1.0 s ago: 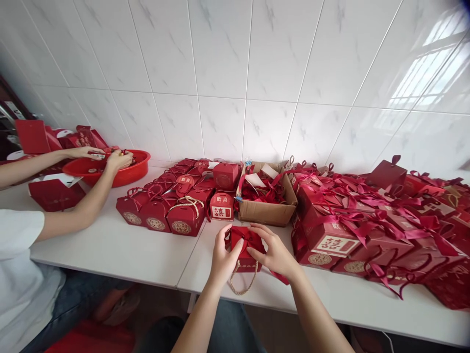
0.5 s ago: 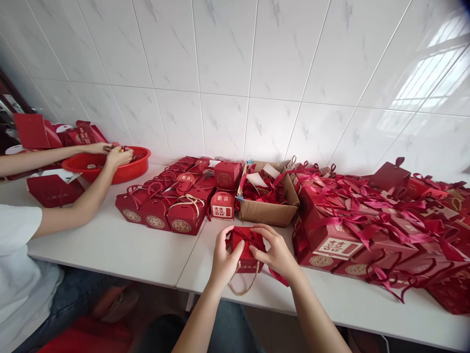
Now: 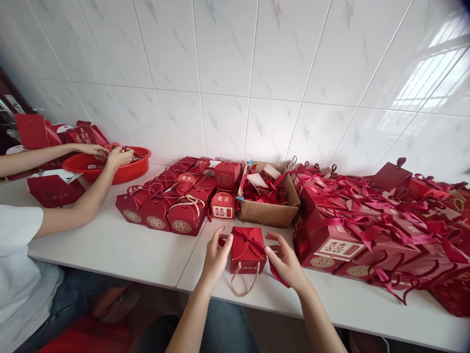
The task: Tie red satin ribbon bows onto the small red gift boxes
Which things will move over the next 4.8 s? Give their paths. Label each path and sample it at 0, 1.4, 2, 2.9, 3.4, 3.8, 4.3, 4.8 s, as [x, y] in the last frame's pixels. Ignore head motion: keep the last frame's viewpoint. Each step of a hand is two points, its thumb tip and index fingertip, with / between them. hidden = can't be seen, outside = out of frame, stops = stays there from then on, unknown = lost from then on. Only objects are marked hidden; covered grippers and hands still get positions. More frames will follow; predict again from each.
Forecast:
small red gift box with rope handle: [248, 250] [248, 250] [249, 250] [251, 256] [251, 257] [255, 261] [256, 263] [252, 260]
red satin ribbon: [249, 240] [249, 239] [249, 241] [251, 250] [250, 250] [259, 245] [258, 245] [253, 245]
left hand: [231, 235]/[227, 229] [228, 252]/[220, 267] [228, 258]/[218, 274] [217, 250]/[216, 260] [217, 246]/[215, 242] [253, 247]/[255, 242] [266, 238]/[264, 239] [242, 243]/[233, 257]
right hand: [266, 247]/[265, 238] [273, 248]/[279, 263] [272, 251]/[279, 268] [280, 250]/[286, 267] [277, 259]/[280, 271] [273, 249]/[268, 250] [262, 246]/[261, 246] [259, 243]/[256, 249]

